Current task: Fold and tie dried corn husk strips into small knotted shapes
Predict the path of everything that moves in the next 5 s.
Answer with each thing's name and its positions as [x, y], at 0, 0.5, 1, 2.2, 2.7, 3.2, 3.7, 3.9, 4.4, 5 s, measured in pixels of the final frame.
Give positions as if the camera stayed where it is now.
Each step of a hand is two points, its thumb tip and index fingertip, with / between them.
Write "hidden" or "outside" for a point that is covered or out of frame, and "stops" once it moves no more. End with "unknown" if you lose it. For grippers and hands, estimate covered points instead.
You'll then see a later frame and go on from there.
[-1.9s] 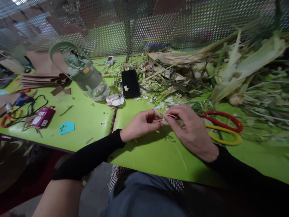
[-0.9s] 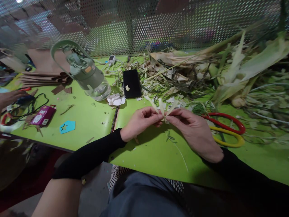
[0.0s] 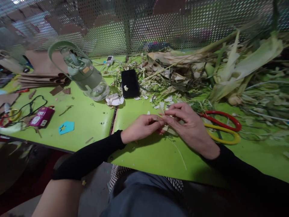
pale knotted corn husk strip: [163, 119] [161, 119] [161, 118] [166, 117] [165, 119] [171, 120] [170, 123] [163, 122] [168, 125] [168, 120]
left hand: [166, 121]/[165, 126] [161, 115]/[163, 118] [161, 120]/[167, 116] [163, 116]/[169, 115] [163, 118]/[161, 112] [167, 123]/[164, 117] [170, 121]/[169, 120] [166, 112]/[166, 119] [179, 130]/[170, 128] [172, 121]/[166, 124]
right hand: [163, 116]/[160, 114] [164, 118]/[159, 118] [164, 118]/[161, 120] [172, 106]/[167, 114] [167, 109]/[164, 114] [185, 101]/[174, 109] [171, 110]/[164, 113] [166, 114]/[156, 111] [168, 111]/[156, 107] [173, 106]/[164, 112]

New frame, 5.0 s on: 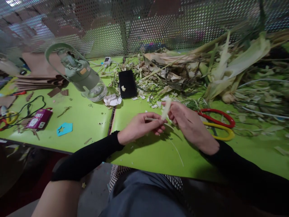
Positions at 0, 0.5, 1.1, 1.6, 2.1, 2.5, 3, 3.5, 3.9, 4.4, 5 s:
pale knotted corn husk strip: [165, 118] [159, 111] [163, 112] [160, 112] [167, 120] [164, 114] [165, 118] [164, 118] [163, 121] [162, 121] [161, 115]
left hand: [168, 119]/[163, 122] [157, 114]/[155, 111] [165, 114]/[162, 112] [162, 111]/[159, 108] [168, 125]/[165, 126] [163, 112]/[165, 116] [166, 112]/[167, 122] [164, 119]/[161, 119] [170, 125]/[159, 117] [173, 127]/[162, 116] [161, 114]/[162, 113]
right hand: [168, 105]/[161, 111] [163, 112]/[164, 115] [161, 116]/[163, 122] [154, 125]/[161, 134] [165, 109]/[168, 119] [163, 109]/[164, 113] [166, 109]/[166, 114] [160, 114]/[161, 110] [159, 114]/[158, 111] [164, 110]/[164, 111] [168, 107]/[166, 112]

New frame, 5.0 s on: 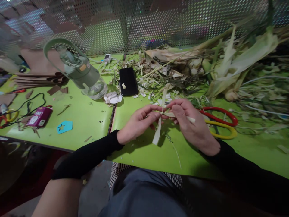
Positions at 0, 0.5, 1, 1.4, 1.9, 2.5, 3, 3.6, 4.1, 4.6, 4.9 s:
left hand: [162, 112]/[163, 111] [160, 112]/[165, 103] [163, 109]/[160, 115] [160, 109]/[162, 114] [164, 108]/[164, 115] [166, 119]/[156, 118] [161, 118]/[160, 122] [164, 121]/[164, 105] [162, 119]/[160, 115] [164, 119]/[161, 114] [168, 123]/[162, 123]
right hand: [169, 104]/[168, 110] [166, 105]/[161, 103] [164, 109]/[165, 113] [167, 106]/[171, 117] [170, 104]/[173, 115] [169, 108]/[170, 117] [161, 112]/[166, 122] [160, 112]/[163, 116] [160, 115]/[160, 113] [161, 112]/[163, 114] [162, 111]/[162, 117]

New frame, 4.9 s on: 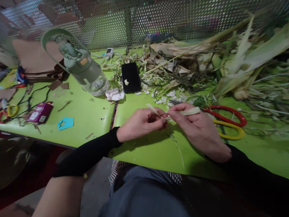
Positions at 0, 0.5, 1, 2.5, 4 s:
pale knotted corn husk strip: [168, 117] [161, 106] [160, 106] [164, 112] [161, 108]
left hand: [173, 122]/[166, 122] [158, 105]/[165, 103] [163, 105]/[163, 106] [163, 112]/[163, 113] [165, 110]/[158, 102]
right hand: [167, 110]/[167, 116] [168, 114]/[162, 111] [160, 122]/[157, 123] [167, 114]/[161, 112] [169, 111]/[166, 111]

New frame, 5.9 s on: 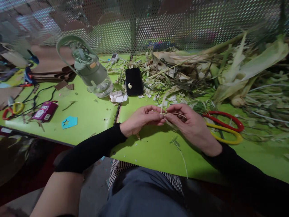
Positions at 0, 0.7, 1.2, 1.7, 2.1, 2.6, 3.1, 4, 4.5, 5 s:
pale knotted corn husk strip: [163, 113] [163, 112] [166, 112] [170, 116] [170, 116] [170, 117] [165, 120] [166, 117] [164, 118] [163, 119]
left hand: [165, 114]/[161, 111] [171, 115]/[163, 113] [169, 113]/[162, 111] [164, 116]/[168, 115] [166, 116]/[170, 116] [167, 116]/[168, 115] [171, 120]/[165, 120] [168, 112]/[165, 121] [164, 113]/[160, 120] [164, 111]/[163, 118]
right hand: [164, 114]/[165, 110] [166, 118]/[163, 117] [168, 113]/[169, 114] [168, 109]/[166, 112] [168, 111]/[171, 112] [169, 111]/[168, 111] [165, 119]/[160, 116] [168, 114]/[165, 113] [167, 122]/[160, 122] [166, 119]/[161, 118]

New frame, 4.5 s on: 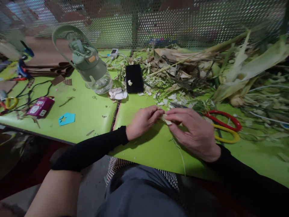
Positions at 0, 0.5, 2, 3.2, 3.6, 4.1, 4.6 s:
pale knotted corn husk strip: [165, 116] [163, 117] [165, 116] [167, 110] [168, 112] [169, 108] [165, 115]
left hand: [164, 111]/[160, 118] [165, 109]/[163, 116] [165, 119]/[167, 117] [163, 109]/[167, 101] [163, 110]/[161, 110] [163, 114]/[162, 108] [165, 111]/[160, 114]
right hand: [168, 120]/[161, 120] [167, 117]/[161, 117] [170, 116]/[166, 118] [168, 110]/[169, 108] [164, 114]/[171, 111] [168, 111]/[174, 111] [163, 118]/[165, 117]

